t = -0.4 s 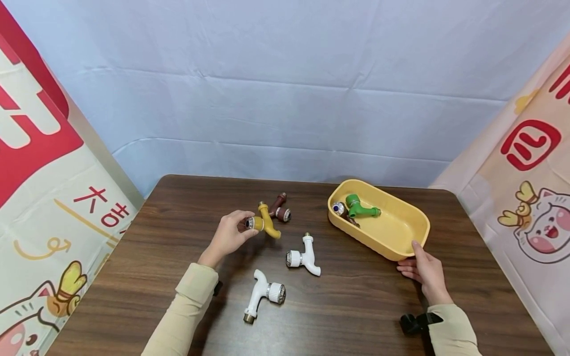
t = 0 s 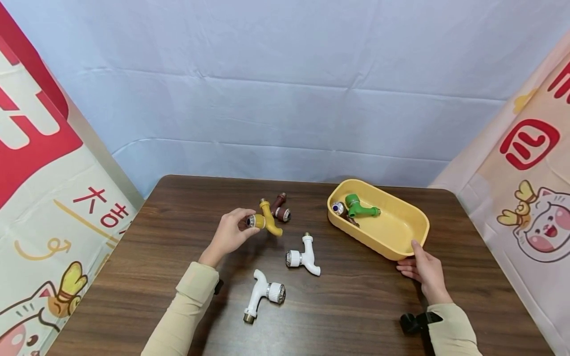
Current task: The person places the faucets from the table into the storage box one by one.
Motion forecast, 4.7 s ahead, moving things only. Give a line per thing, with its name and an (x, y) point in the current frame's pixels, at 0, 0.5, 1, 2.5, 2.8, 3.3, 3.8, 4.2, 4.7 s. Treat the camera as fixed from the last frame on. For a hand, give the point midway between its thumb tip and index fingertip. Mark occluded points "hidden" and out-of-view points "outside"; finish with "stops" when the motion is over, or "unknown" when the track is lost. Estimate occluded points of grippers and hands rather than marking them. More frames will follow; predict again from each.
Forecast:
yellow faucet: (266, 221) (270, 217) (274, 211) (291, 203) (295, 201) (299, 201) (303, 199) (307, 199) (311, 200)
left hand: (264, 221) (268, 218) (271, 213) (287, 205) (291, 203) (295, 201) (299, 201) (303, 200) (308, 199)

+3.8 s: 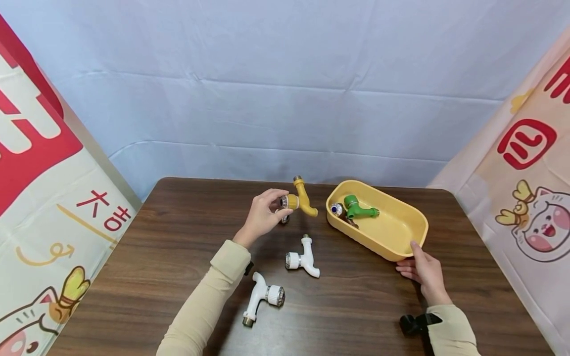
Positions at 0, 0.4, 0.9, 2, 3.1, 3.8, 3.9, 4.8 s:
yellow faucet: (301, 201) (305, 201) (310, 201) (325, 199) (340, 198) (350, 200) (352, 201) (363, 205)
left hand: (297, 202) (301, 202) (306, 201) (323, 198) (340, 197) (352, 200) (354, 201) (366, 204)

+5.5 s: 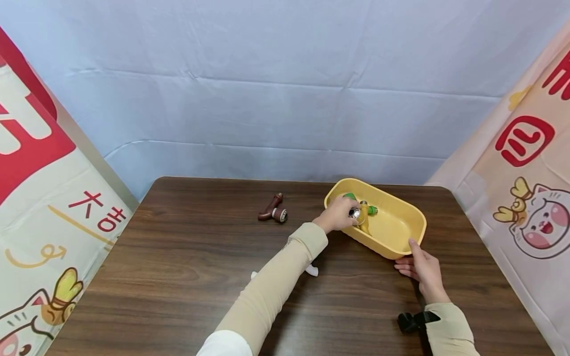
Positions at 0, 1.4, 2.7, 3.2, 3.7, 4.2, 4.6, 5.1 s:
yellow faucet: (362, 216) (370, 226) stops
left hand: (367, 214) (359, 218) (338, 228) (324, 229) (316, 230) (309, 236) (297, 246) (283, 256)

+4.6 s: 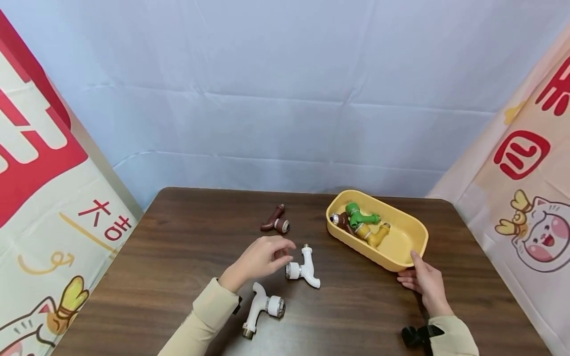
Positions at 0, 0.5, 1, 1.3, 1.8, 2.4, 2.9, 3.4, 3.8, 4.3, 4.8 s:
left hand: (300, 254) (286, 264) (275, 273) (269, 277) (270, 280) (272, 282) (271, 286) (273, 293) (271, 300) stops

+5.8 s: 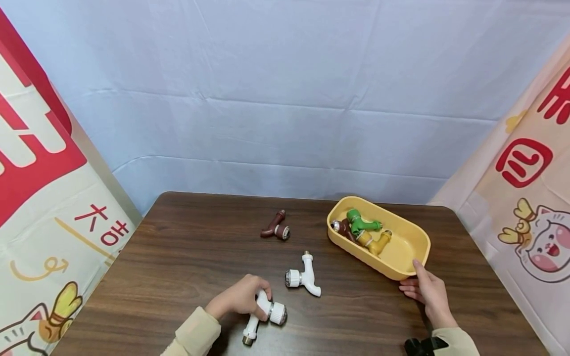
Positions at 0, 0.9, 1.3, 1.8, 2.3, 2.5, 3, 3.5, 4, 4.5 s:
white faucet: (264, 310) (268, 303) (269, 296) (271, 286) (274, 277) (275, 272) (277, 260) (280, 250) (284, 244) (288, 237)
left hand: (273, 310) (279, 303) (281, 296) (284, 286) (286, 277) (287, 272) (289, 260) (292, 250) (295, 242) (299, 237)

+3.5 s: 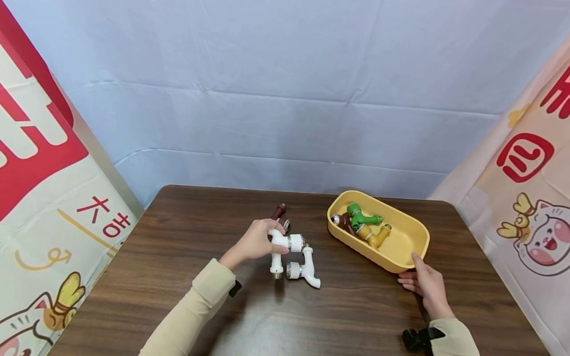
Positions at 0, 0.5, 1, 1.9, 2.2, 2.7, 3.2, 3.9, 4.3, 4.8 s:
white faucet: (281, 243) (284, 237) (288, 231) (303, 225) (307, 223) (316, 219) (320, 217) (332, 214) (344, 213) (356, 217)
left hand: (292, 243) (296, 235) (300, 230) (314, 224) (319, 222) (328, 218) (332, 214) (342, 212) (354, 211) (365, 213)

